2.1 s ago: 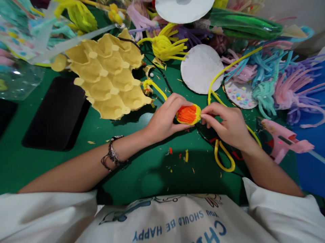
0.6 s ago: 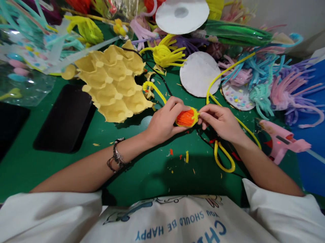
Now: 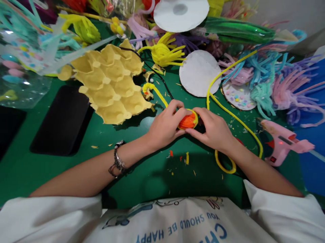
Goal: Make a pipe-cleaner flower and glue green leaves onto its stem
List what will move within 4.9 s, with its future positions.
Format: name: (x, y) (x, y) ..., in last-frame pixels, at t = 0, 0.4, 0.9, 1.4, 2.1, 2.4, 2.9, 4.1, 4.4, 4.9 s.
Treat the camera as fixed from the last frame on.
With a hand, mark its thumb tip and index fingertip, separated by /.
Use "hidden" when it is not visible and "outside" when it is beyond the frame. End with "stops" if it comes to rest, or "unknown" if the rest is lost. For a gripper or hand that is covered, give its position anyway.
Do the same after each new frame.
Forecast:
left hand: (189, 126)/(189, 113) (188, 124)/(187, 111) (192, 124)/(188, 116) (192, 124)/(184, 114) (192, 123)/(186, 116) (191, 124)/(189, 115) (187, 125)/(187, 113) (192, 134)/(190, 116) (193, 137)/(191, 118) (193, 139)/(192, 120)
right hand: (186, 128)/(189, 112) (188, 124)/(190, 116) (188, 124)/(196, 124) (196, 122)/(197, 126) (195, 122)/(198, 128) (197, 119)/(203, 129) (200, 120)/(193, 122) (202, 123)/(191, 124) (203, 124)/(192, 124) (205, 128)/(193, 126)

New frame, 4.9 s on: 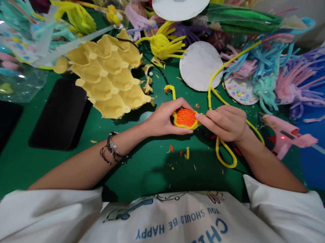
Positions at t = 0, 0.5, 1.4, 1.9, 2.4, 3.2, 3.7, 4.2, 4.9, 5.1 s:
right hand: (206, 122)/(194, 121) (204, 115)/(197, 114) (205, 119)/(194, 115) (203, 127)/(195, 121) (198, 125)/(199, 125) (201, 123)/(199, 120) (196, 126)/(200, 122) (204, 118)/(193, 118) (204, 121)/(197, 118) (202, 121)/(197, 118)

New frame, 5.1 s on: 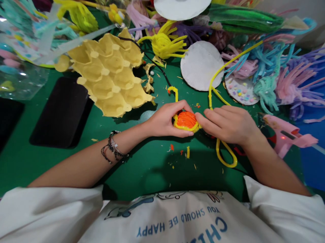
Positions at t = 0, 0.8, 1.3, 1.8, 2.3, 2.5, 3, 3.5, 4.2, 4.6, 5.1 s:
orange and yellow pipe-cleaner flower with yellow stem: (186, 121) (188, 124) (189, 120) (191, 117) (187, 114) (186, 114) (187, 114) (189, 115) (187, 115) stops
left hand: (194, 136)/(189, 117) (194, 137)/(192, 119) (195, 130)/(193, 111) (193, 122)/(194, 109) (195, 127)/(191, 108) (195, 126)/(191, 108) (195, 126)/(191, 108) (193, 122)/(190, 105) (191, 124)/(188, 109) stops
right hand: (203, 120)/(198, 117) (198, 127)/(204, 126) (201, 120)/(208, 129) (199, 114)/(204, 129) (207, 114)/(199, 110) (206, 116)/(199, 114) (206, 114)/(200, 112) (203, 115)/(203, 120) (203, 117)/(202, 118) (209, 114)/(202, 116) (200, 119)/(205, 123)

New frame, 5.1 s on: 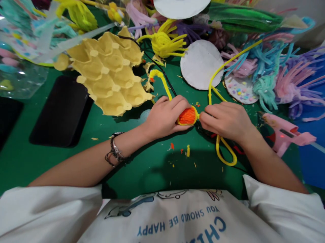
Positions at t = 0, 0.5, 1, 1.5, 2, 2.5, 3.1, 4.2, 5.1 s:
orange and yellow pipe-cleaner flower with yellow stem: (187, 116) (187, 114) (187, 115) (189, 114) (190, 114) (187, 114) (186, 112) (187, 115) (184, 108)
right hand: (200, 118)/(205, 122) (199, 116)/(205, 121) (201, 116)/(204, 121) (199, 115)/(206, 124) (200, 110)/(207, 121) (204, 113)/(195, 110) (203, 112)/(199, 111) (199, 117)/(202, 123) (207, 101)/(205, 113)

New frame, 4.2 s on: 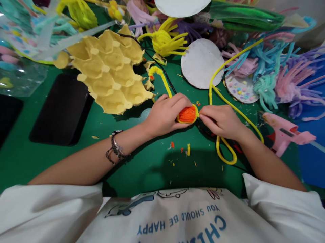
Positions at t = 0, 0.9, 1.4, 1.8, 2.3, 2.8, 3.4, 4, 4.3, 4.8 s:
orange and yellow pipe-cleaner flower with yellow stem: (188, 114) (184, 107) (184, 107) (191, 101) (199, 94) (193, 102) (186, 108) (181, 117) (182, 122) (182, 124)
right hand: (200, 116)/(203, 122) (208, 99)/(206, 112) (200, 103)/(203, 111) unknown

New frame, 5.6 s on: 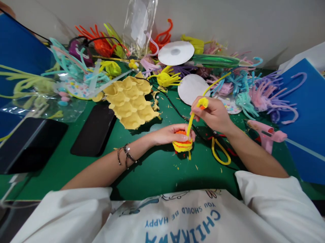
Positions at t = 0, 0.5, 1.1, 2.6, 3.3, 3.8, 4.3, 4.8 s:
orange and yellow pipe-cleaner flower with yellow stem: (183, 141) (183, 144) (184, 143) (181, 121) (177, 119) (175, 116) (171, 111) (166, 108)
left hand: (191, 140)/(189, 139) (192, 143)/(190, 143) (195, 145)/(191, 142) (182, 129)/(187, 115) (189, 125)/(185, 113) (179, 119)/(180, 110) (176, 115)/(176, 105) (171, 113)/(170, 102)
right hand: (191, 109)/(195, 117) (198, 101)/(190, 105) (197, 109)/(187, 102) (189, 118)/(187, 117) (190, 116)/(188, 119) (190, 125)/(189, 128) (184, 129)/(185, 130) (182, 134)/(184, 136)

